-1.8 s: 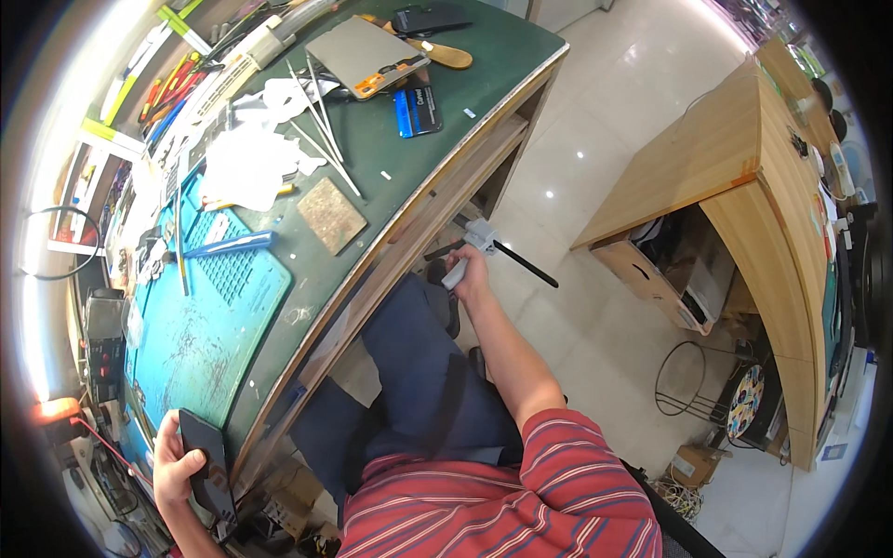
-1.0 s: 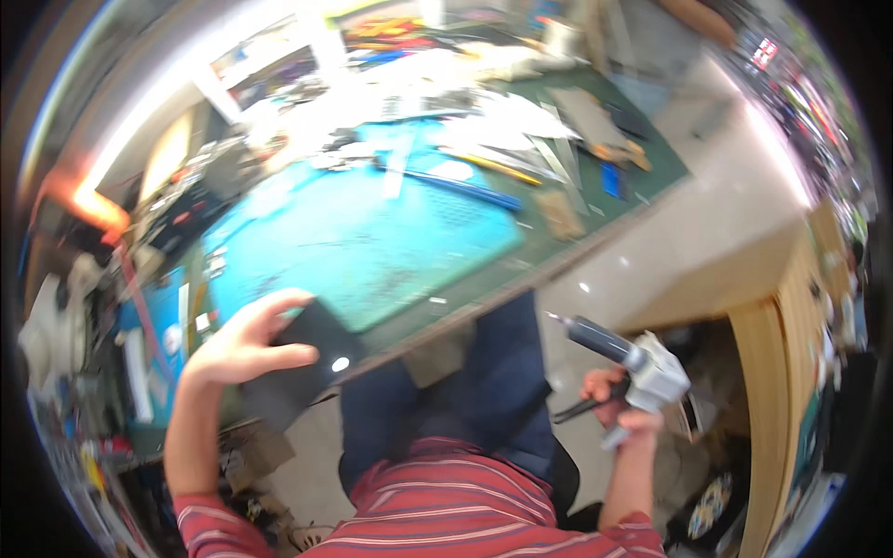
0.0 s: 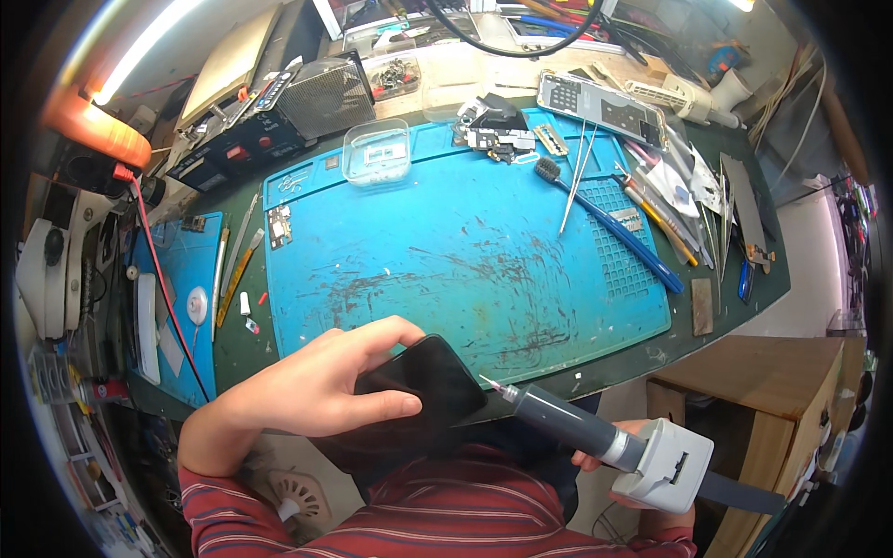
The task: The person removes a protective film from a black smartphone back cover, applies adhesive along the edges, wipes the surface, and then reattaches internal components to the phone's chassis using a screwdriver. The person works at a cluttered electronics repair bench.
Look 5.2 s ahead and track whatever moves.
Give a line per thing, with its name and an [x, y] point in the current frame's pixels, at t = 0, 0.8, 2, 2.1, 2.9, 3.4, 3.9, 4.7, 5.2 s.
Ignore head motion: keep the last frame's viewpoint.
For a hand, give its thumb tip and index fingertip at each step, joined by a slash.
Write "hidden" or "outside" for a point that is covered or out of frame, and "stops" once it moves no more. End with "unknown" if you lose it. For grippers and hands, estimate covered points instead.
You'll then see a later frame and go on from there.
left hand: [417, 407]/[419, 353] [414, 407]/[417, 353] [410, 416]/[420, 364] [410, 417]/[419, 365] [409, 419]/[422, 364] stops
right hand: [594, 486]/[595, 454] [596, 490]/[593, 454] [636, 435]/[581, 465] [635, 434]/[581, 465] [674, 419]/[607, 433] [677, 420]/[620, 426] [646, 464]/[609, 447] [665, 455]/[622, 447] [668, 452]/[620, 446]

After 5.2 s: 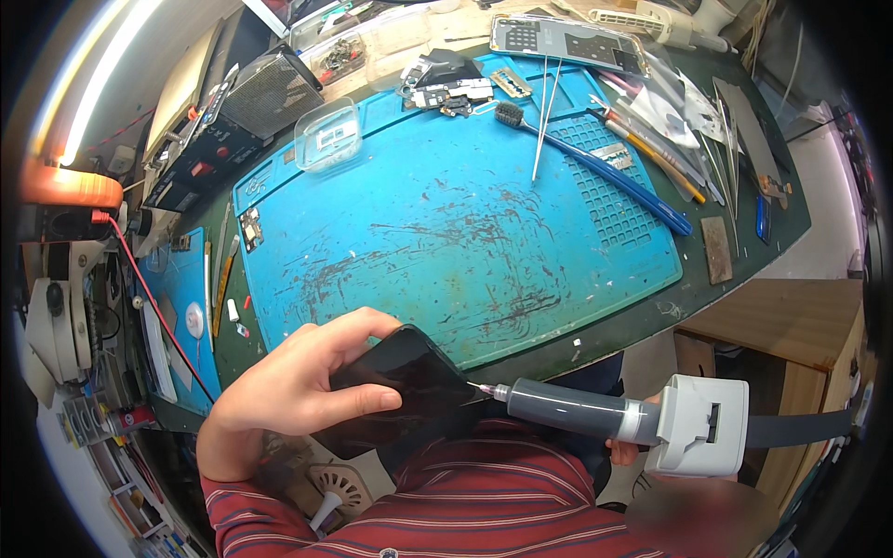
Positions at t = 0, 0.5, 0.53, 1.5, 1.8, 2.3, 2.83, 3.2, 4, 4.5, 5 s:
black smartphone: [398, 389] [396, 389] [396, 389] [394, 386] [394, 386] [393, 382] [338, 318] [332, 307] [336, 316] [348, 332] [350, 338]
gray and white glue dispenser gun: [671, 425] [672, 426] [672, 426] [668, 428] [667, 429] [730, 415] [764, 203] outside outside stops
white wiping cloth: [700, 113] [700, 113] [700, 113] [700, 113] [700, 113] [700, 113] [700, 113] [699, 110] [696, 106] [691, 128] [679, 194]
left hand: [395, 409]/[402, 347] [393, 407]/[398, 348] [393, 406]/[398, 348] [394, 406]/[400, 340] [393, 403]/[400, 339] [396, 389]/[407, 335] [327, 285]/[361, 252] [323, 279]/[348, 237] [329, 293]/[354, 243] [346, 320]/[375, 265] [347, 324]/[376, 263]
right hand: [691, 421]/[639, 414] [696, 417]/[642, 413] [697, 416]/[642, 413] [705, 412]/[645, 413] [705, 411]/[645, 414] [741, 416]/[680, 405] [758, 208]/[763, 157] [651, 34]/[660, 12] [703, 117]/[710, 108] [723, 99]/[696, 118] [717, 144]/[719, 142]

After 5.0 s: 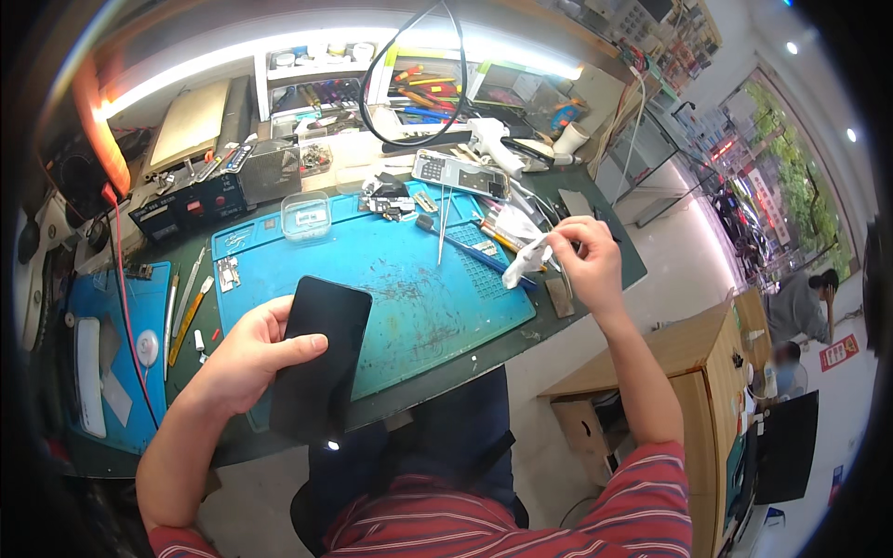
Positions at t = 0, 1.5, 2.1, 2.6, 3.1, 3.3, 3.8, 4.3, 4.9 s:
black smartphone: [320, 359] [340, 416] [338, 394] [337, 391] [331, 379] [327, 374] [316, 355] [300, 320] [309, 341]
white wiping cloth: [527, 259] [398, 369] [404, 345] [399, 338] [371, 364] [365, 376] [357, 415] [424, 371] [393, 355]
left hand: [327, 341]/[337, 308] [343, 411]/[367, 376] [341, 384]/[361, 347] [342, 375]/[358, 340] [331, 352]/[346, 322] [328, 345]/[340, 318] [311, 321]/[322, 303] [286, 312]/[281, 273] [297, 338]/[284, 297]
right hand: [554, 230]/[557, 229] [421, 367]/[395, 371] [421, 352]/[401, 344] [409, 353]/[396, 339] [387, 377]/[371, 363] [382, 386]/[366, 373] [376, 420]/[358, 414] [418, 381]/[419, 361] [401, 368]/[393, 352]

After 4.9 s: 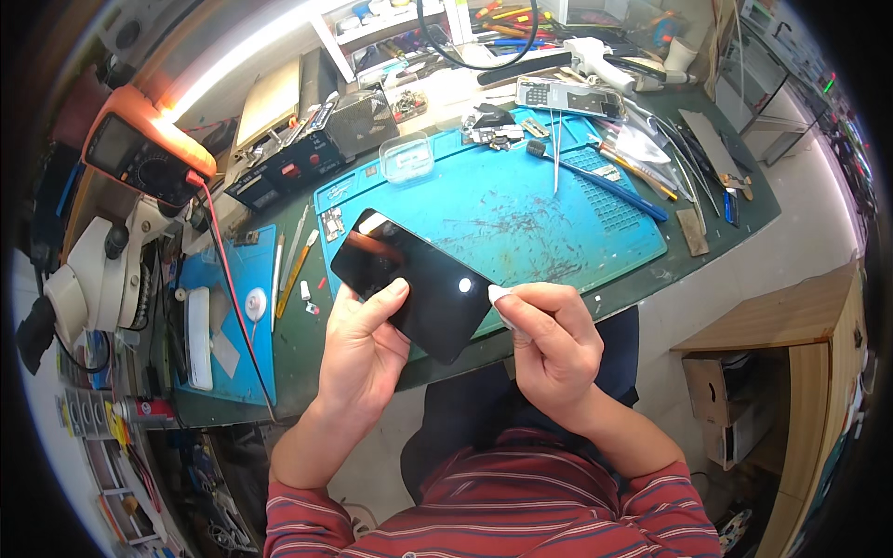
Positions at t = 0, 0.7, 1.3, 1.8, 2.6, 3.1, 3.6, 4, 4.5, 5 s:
black smartphone: [414, 285] [410, 275] [443, 338] [446, 411] [442, 412] [438, 395] [427, 368] [420, 327] [446, 320] [449, 304]
white wiping cloth: [498, 294] [462, 375] [529, 305] [538, 307] [487, 338] [472, 372] [471, 430] [526, 395] [527, 361] [475, 397]
left hand: [398, 281]/[388, 242] [397, 277]/[380, 239] [299, 281]/[400, 275] [440, 386]/[462, 356] [436, 373]/[454, 342] [420, 351]/[440, 328] [406, 324]/[422, 308] [372, 287]/[387, 276] [396, 285]/[411, 275] [394, 273]/[408, 260]
right hand: [513, 310]/[498, 291] [477, 379]/[465, 372] [539, 311]/[510, 291] [546, 318]/[517, 301] [525, 357]/[503, 343] [507, 391]/[480, 375] [505, 433]/[478, 433] [537, 405]/[530, 394] [532, 374]/[532, 363] [497, 407]/[483, 399]

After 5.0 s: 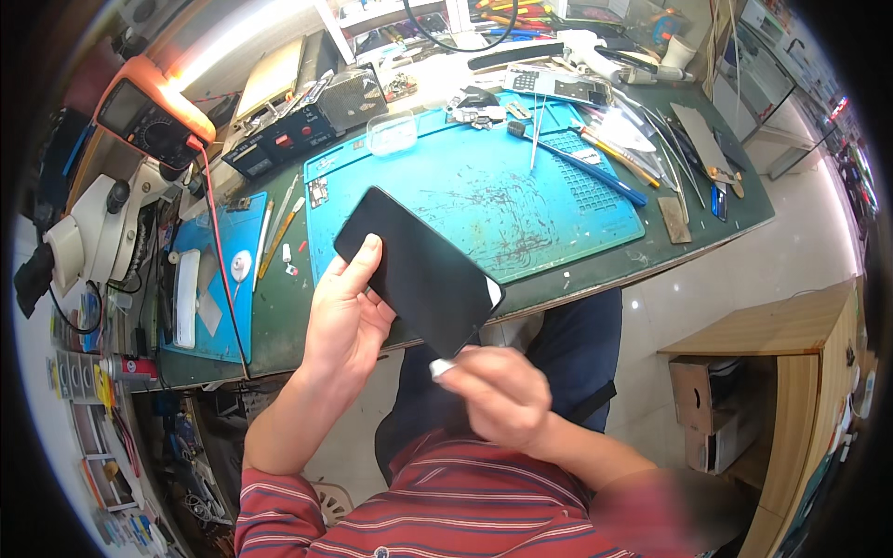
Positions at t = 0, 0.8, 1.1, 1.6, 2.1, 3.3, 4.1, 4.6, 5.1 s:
black smartphone: [419, 271] [417, 267] [417, 266] [366, 250] [403, 229] [405, 240] stops
white wiping cloth: [441, 368] [672, 247] [668, 166] [635, 153] stops
left hand: [367, 236]/[382, 227] [364, 235]/[379, 223] [366, 234]/[379, 222] [367, 252]/[346, 223] [431, 250]/[437, 232] [465, 294]/[452, 222] [463, 289]/[451, 220] [464, 283]/[452, 222] [467, 275]/[461, 216]
right hand: [460, 378]/[443, 366] [665, 251]/[679, 235] [673, 179]/[670, 139] [493, 179]/[486, 138] [452, 178]/[461, 171] [506, 223]/[473, 200] [504, 229]/[475, 205] [513, 236]/[481, 211] [509, 242]/[482, 213]

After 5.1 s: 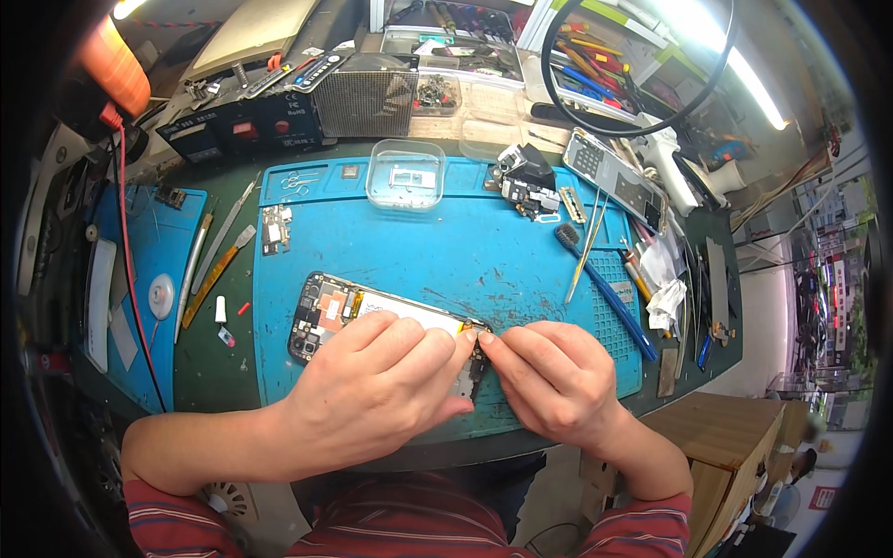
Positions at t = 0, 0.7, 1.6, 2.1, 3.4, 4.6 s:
small black phone speaker module: [529, 198] [529, 198] [529, 198] [529, 198] [544, 203] [462, 357]
left hand: [456, 404]/[470, 334] [446, 393]/[464, 338] [449, 378]/[468, 333] [409, 353]/[437, 305] [420, 342]/[439, 319] [428, 347]/[419, 325]
right hand: [509, 367]/[495, 336] [509, 367]/[493, 335] [579, 324]/[576, 296] [633, 311]/[638, 292] [557, 227]/[561, 201] [487, 347]/[470, 304]

